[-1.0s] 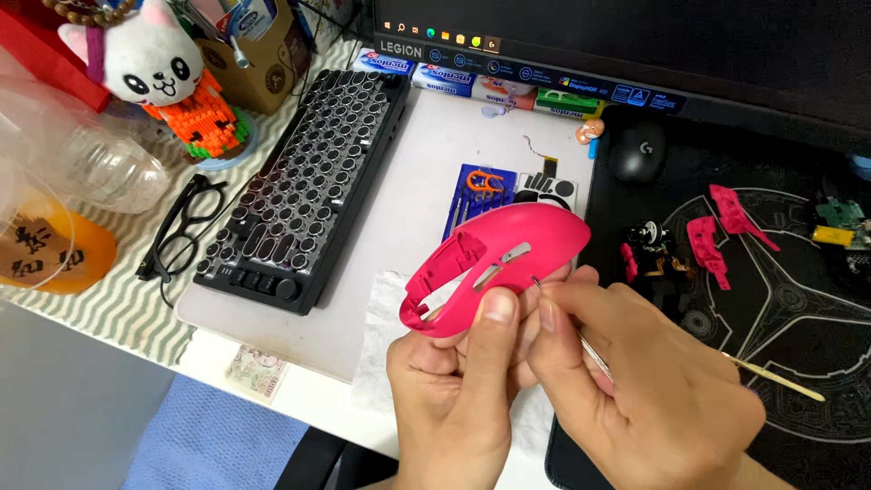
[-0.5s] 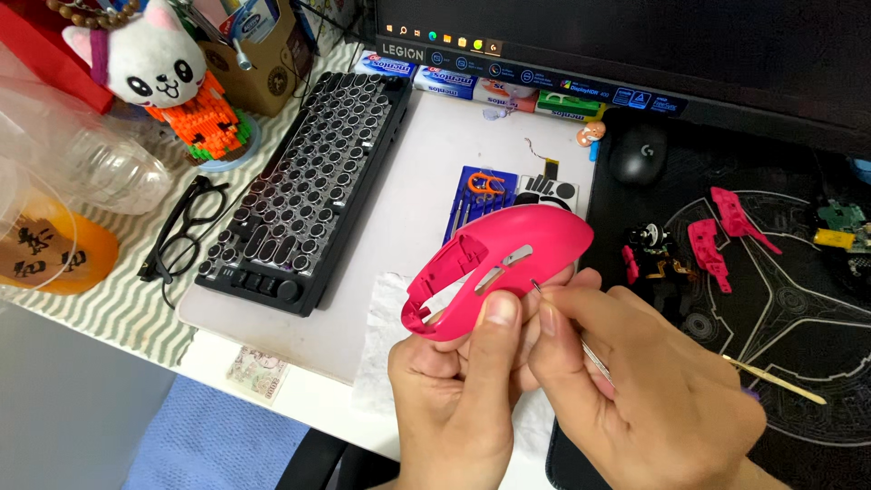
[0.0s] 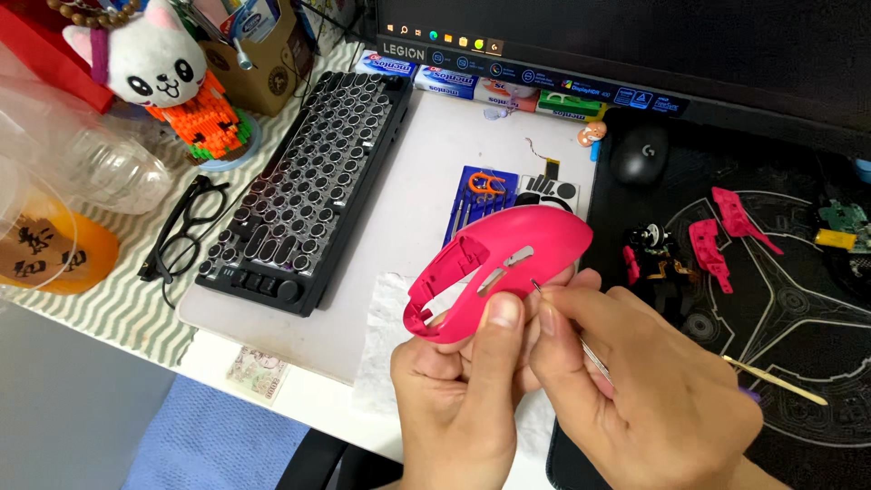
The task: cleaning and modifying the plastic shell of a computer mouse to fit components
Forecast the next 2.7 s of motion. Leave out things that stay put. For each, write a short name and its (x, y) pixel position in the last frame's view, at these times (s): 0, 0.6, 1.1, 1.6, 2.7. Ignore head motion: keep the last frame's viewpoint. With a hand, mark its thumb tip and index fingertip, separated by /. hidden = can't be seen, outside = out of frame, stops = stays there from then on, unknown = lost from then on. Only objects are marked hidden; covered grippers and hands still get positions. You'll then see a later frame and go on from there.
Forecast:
thin metal screwdriver: (587, 350) (586, 353) (586, 355) (590, 355) (588, 231)
left hand: (513, 303)/(558, 286) (512, 309)/(557, 290) (511, 307)/(557, 298) (515, 308)/(557, 300) (564, 319)/(556, 278)
right hand: (552, 313)/(560, 292) (551, 320)/(552, 289) (553, 309)/(558, 296) (555, 315)/(562, 299) (601, 238)/(587, 223)

